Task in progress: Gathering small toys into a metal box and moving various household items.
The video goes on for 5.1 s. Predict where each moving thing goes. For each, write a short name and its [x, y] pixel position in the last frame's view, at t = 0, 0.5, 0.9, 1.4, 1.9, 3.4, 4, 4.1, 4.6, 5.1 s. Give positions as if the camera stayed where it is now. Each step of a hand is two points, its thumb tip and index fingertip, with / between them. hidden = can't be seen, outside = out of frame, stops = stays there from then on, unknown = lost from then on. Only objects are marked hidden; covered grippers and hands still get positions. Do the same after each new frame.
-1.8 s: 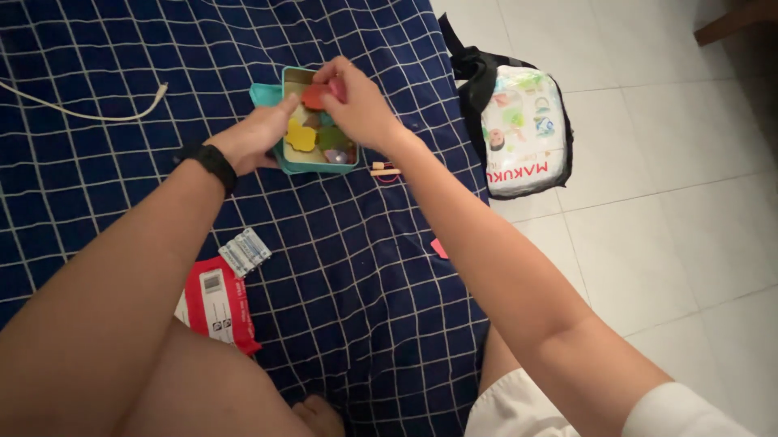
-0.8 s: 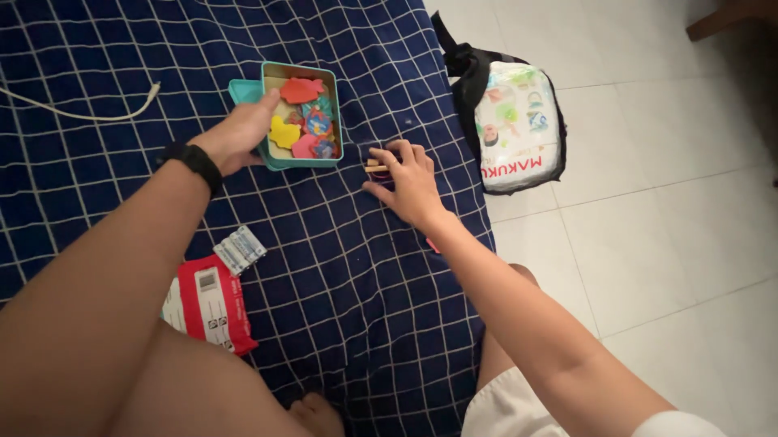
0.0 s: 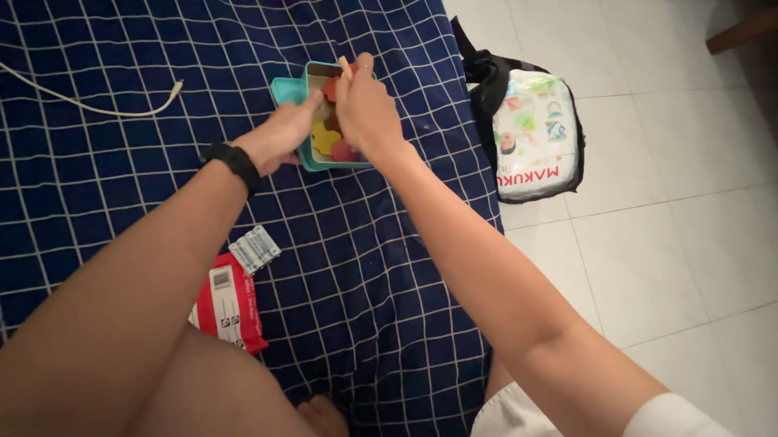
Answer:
teal metal tin box: [333, 117] [330, 118] [352, 135] [347, 194] [365, 203] [394, 270] [395, 265] [393, 265] [412, 258] [422, 264]
wooden toy fishing rod: [345, 67] [330, 97] [392, 154] [378, 198] [397, 198] [415, 299] [424, 307] [416, 307] hidden hidden
red fish toy piece: [331, 89] [331, 89] [331, 89] [346, 165] [356, 177] [380, 265] [386, 259] [382, 259] hidden hidden
left hand: [319, 91]/[327, 109] [316, 91]/[328, 107] [329, 112]/[341, 131] [312, 192]/[320, 197] [327, 211]/[337, 210] [353, 263]/[355, 263] [367, 287]/[298, 262] [361, 282]/[314, 270] [443, 255]/[376, 235] [438, 261]/[374, 245]
right hand: [342, 72]/[357, 66] [326, 97]/[341, 80] [386, 129]/[387, 117] [413, 248]/[408, 212] [441, 253]/[433, 227] [378, 225]/[396, 200] [394, 204]/[389, 219] [397, 207]/[393, 221] [421, 208]/[402, 221] [413, 214]/[398, 223]

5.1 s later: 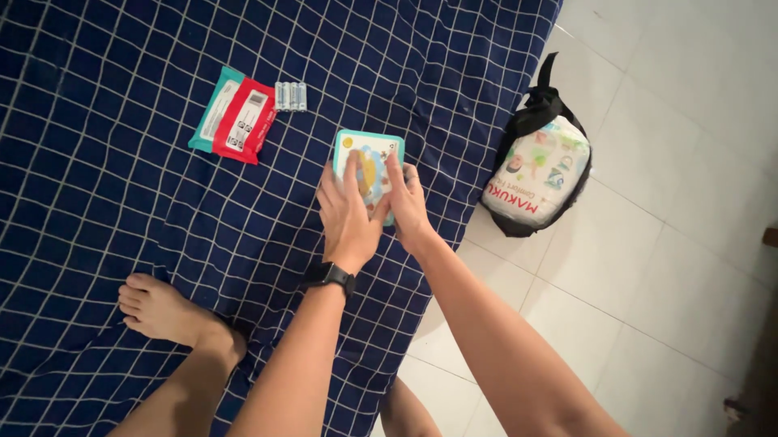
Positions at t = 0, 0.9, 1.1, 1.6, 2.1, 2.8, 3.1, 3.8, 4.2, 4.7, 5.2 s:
teal metal tin box: [368, 174] [339, 175] [346, 182] [346, 182] [346, 182] [515, 172] [750, 207] outside outside outside outside
red and teal wipes pack: [233, 115] [233, 115] [233, 115] [258, 137] [294, 166] [470, 130] [715, 132] outside outside outside outside
pack of batteries: [291, 96] [291, 96] [291, 96] [306, 115] [388, 159] [545, 172] outside outside outside outside outside
left hand: [387, 196]/[353, 150] [310, 182]/[308, 181] [274, 166]/[262, 186] [275, 164]/[271, 161] [319, 188]/[316, 181] [460, 163]/[458, 157] [651, 172]/[636, 163] outside outside outside outside
right hand: [395, 155]/[386, 161] [369, 154]/[365, 164] [357, 147]/[369, 128] [317, 137]/[314, 103] [393, 165]/[402, 155] [514, 176]/[514, 159] [742, 205]/[725, 188] outside outside outside outside

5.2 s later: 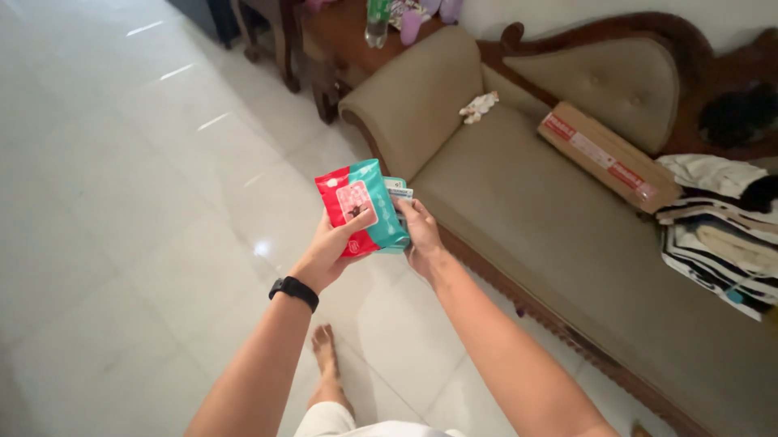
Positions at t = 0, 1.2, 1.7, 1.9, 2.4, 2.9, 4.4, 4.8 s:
teal metal tin box: [393, 216] [340, 5] [368, 30] [379, 34] [403, 39] [388, 34] outside outside
red and teal wipes pack: [360, 209] outside outside [371, 14] [410, 41] [406, 10] stops
pack of batteries: [401, 202] outside [371, 4] [382, 8] [408, 13] [392, 4] outside outside
left hand: [371, 212]/[357, 196] outside [349, 9]/[356, 7] [365, 22]/[371, 19] [392, 54]/[405, 51] [388, 13]/[386, 26] outside outside
right hand: [399, 196]/[394, 198] outside [373, 17]/[372, 23] [383, 18]/[382, 24] [409, 23]/[409, 30] [397, 13]/[398, 20] outside outside

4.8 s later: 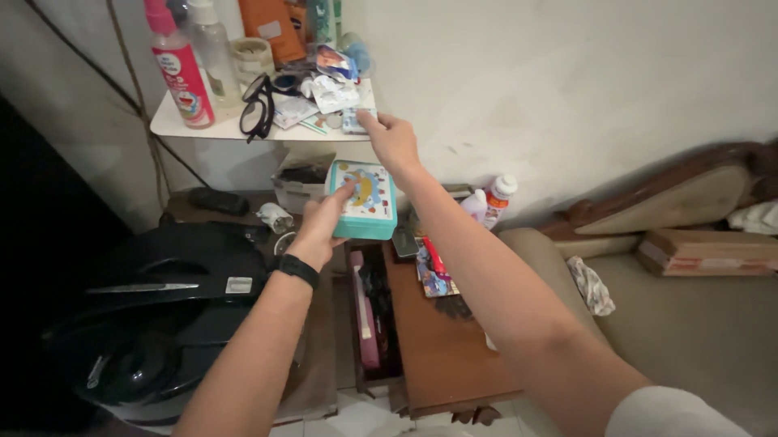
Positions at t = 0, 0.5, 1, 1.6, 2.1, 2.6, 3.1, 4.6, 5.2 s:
teal metal tin box: [363, 198] [462, 223] [743, 431] outside outside outside outside outside outside
left hand: [351, 183]/[354, 193] [449, 210]/[473, 214] [723, 385]/[777, 426] outside outside outside outside outside outside
right hand: [359, 109]/[362, 119] [459, 216]/[489, 202] [700, 420]/outside outside outside outside outside outside outside

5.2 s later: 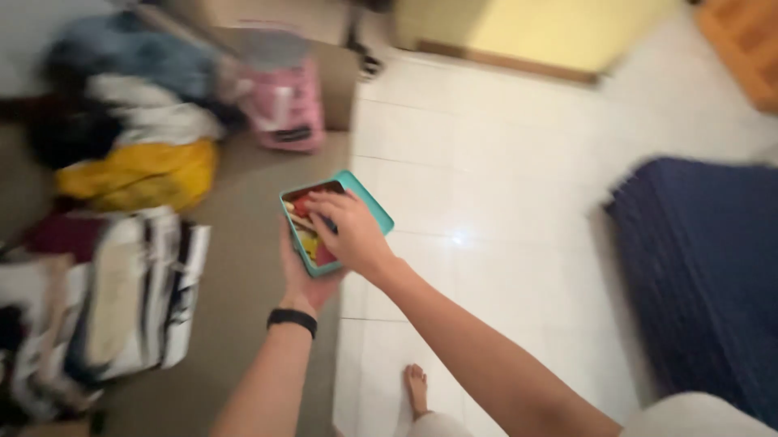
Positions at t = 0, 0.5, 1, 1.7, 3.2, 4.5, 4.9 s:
teal metal tin box: [320, 227] [585, 236] [704, 284] outside outside outside outside
wooden toy fishing rod: [303, 221] [579, 231] [700, 275] outside outside outside outside
red fish toy piece: [303, 204] [587, 210] [715, 263] outside outside outside outside
blue toy piece: [393, 229] [604, 228] [712, 279] outside outside outside outside
left hand: [279, 215]/[320, 200] [566, 206]/[598, 212] [698, 250]/[722, 271] outside outside outside outside
right hand: [314, 216]/[308, 206] [618, 226]/[617, 208] [749, 284]/[755, 268] outside outside outside outside

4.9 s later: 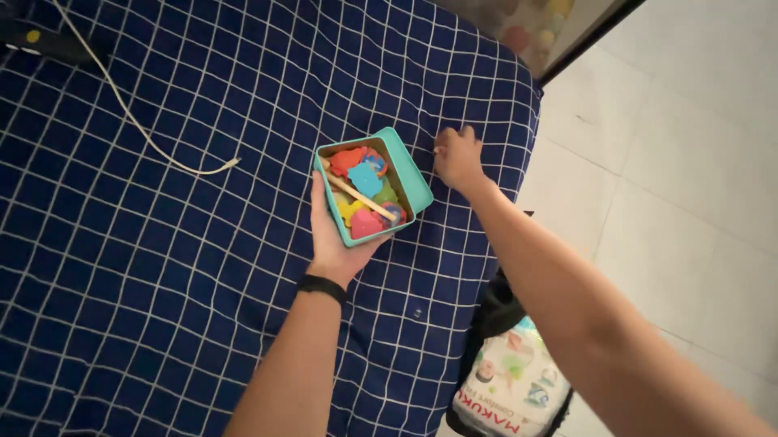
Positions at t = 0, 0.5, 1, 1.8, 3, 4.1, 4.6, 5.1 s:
teal metal tin box: [363, 191] [371, 214] outside hidden outside outside outside outside
wooden toy fishing rod: [360, 197] [364, 214] outside hidden hidden hidden hidden hidden
red fish toy piece: [346, 160] [352, 174] outside hidden hidden hidden hidden hidden
blue toy piece: [365, 178] [375, 194] outside hidden hidden hidden hidden hidden
orange starfish toy piece: [439, 149] [432, 245] hidden hidden hidden hidden hidden hidden
left hand: [312, 171]/[361, 158] [311, 193]/[376, 169] outside unknown
right hand: [439, 149]/[439, 138] [381, 184]/[394, 150] [588, 334]/[564, 306] unknown

